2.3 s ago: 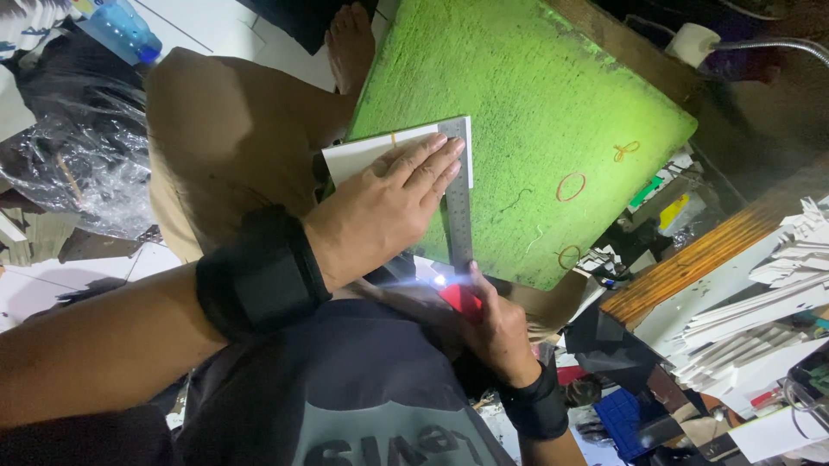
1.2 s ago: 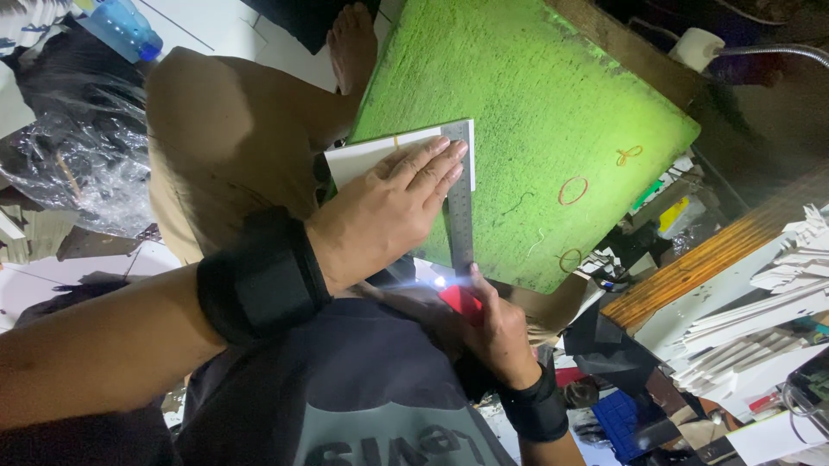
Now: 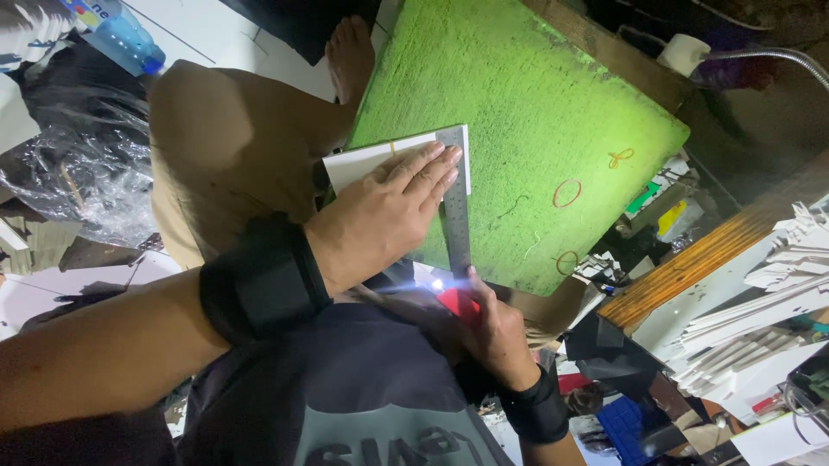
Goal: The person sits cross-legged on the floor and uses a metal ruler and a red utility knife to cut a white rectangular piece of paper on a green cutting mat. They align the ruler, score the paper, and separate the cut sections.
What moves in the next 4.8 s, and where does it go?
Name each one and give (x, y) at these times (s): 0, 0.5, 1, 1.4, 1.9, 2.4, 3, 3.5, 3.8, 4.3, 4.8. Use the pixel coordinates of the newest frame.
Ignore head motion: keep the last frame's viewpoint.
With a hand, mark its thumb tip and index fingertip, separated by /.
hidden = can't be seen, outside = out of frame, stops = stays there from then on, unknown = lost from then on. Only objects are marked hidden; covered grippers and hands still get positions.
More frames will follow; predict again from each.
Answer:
red utility knife: (459, 303) (458, 302) (456, 301) (451, 300) (453, 293) (485, 291) (492, 214) (488, 199) (486, 195) (483, 192) (480, 183)
left hand: (421, 208)/(449, 165) (420, 206)/(453, 165) (420, 204)/(451, 163) (434, 198)/(454, 159) (433, 181)/(454, 146) (434, 162)/(438, 144) (430, 161)/(436, 135) (429, 167)/(427, 156) (428, 165)/(427, 157) (430, 167)/(429, 158) (430, 172)/(427, 163)
right hand: (462, 318)/(472, 268) (457, 316)/(473, 268) (459, 317)/(474, 269) (450, 313)/(471, 265) (450, 311)/(468, 260) (482, 320)/(489, 277) (483, 251)/(510, 211) (481, 239)/(506, 197) (479, 237)/(508, 192) (477, 233)/(503, 191) (473, 228)/(499, 184)

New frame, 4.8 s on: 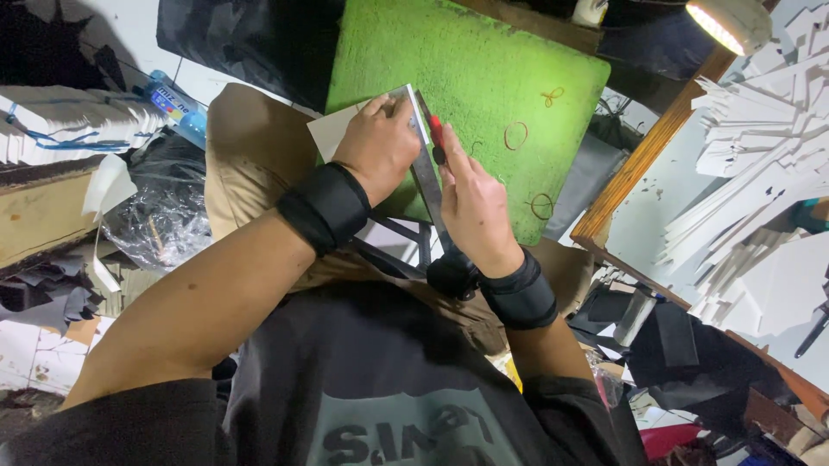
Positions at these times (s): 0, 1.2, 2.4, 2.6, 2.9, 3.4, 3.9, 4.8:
red utility knife: (437, 129) (435, 131) (430, 126) (429, 125) (428, 126) (446, 174) (454, 144) (426, 123)
right hand: (445, 174)/(448, 123) (445, 174)/(447, 125) (442, 173)/(442, 120) (444, 171)/(441, 119) (445, 173)/(439, 121) (459, 220)/(453, 172) (465, 189)/(466, 136) (445, 172)/(437, 120)

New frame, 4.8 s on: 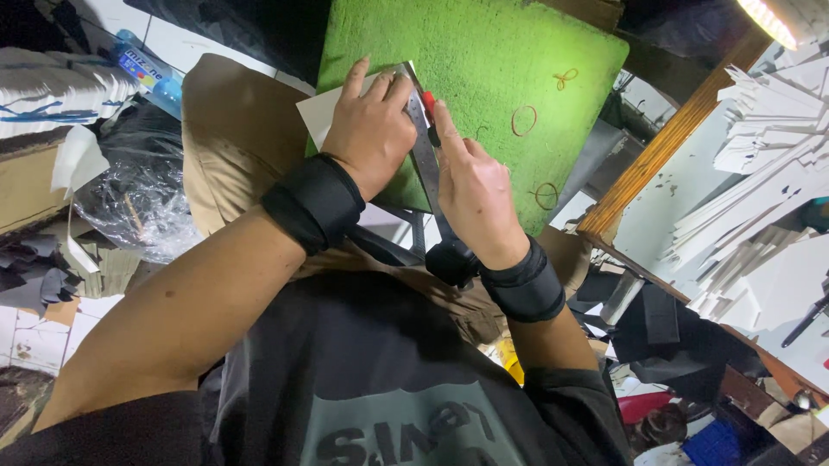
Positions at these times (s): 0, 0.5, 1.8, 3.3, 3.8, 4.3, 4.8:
red utility knife: (429, 105) (433, 104) (431, 106) (436, 103) (433, 102) (433, 113) (449, 171)
right hand: (447, 159)/(441, 102) (450, 158)/(446, 99) (448, 158)/(444, 99) (448, 155)/(447, 98) (448, 155)/(445, 100) (450, 167)/(442, 110) (460, 220)/(457, 168)

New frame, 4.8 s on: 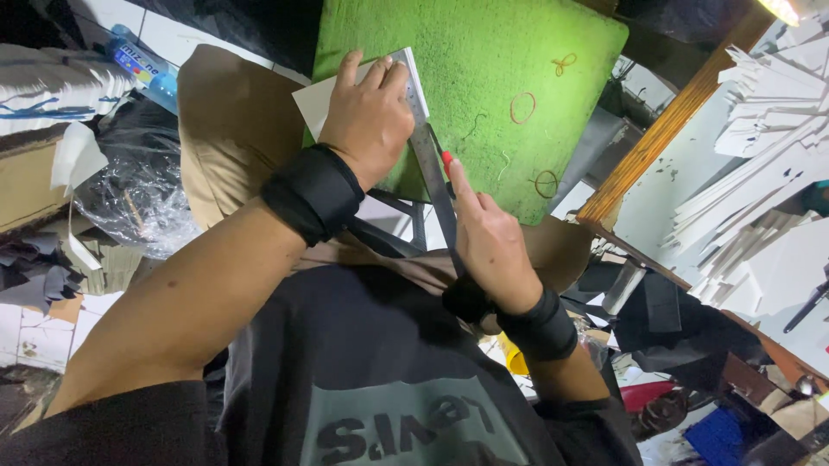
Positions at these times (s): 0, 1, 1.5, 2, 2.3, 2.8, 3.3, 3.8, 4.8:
red utility knife: (447, 160) (428, 92) (438, 135) (461, 133) (456, 121) (434, 106) (429, 96) stops
right hand: (459, 210)/(456, 157) (444, 148)/(439, 88) (450, 189)/(447, 132) (472, 189)/(473, 133) (462, 177)/(462, 125) (446, 163)/(446, 105) (442, 152)/(442, 93) (443, 152)/(435, 92) (441, 152)/(443, 94)

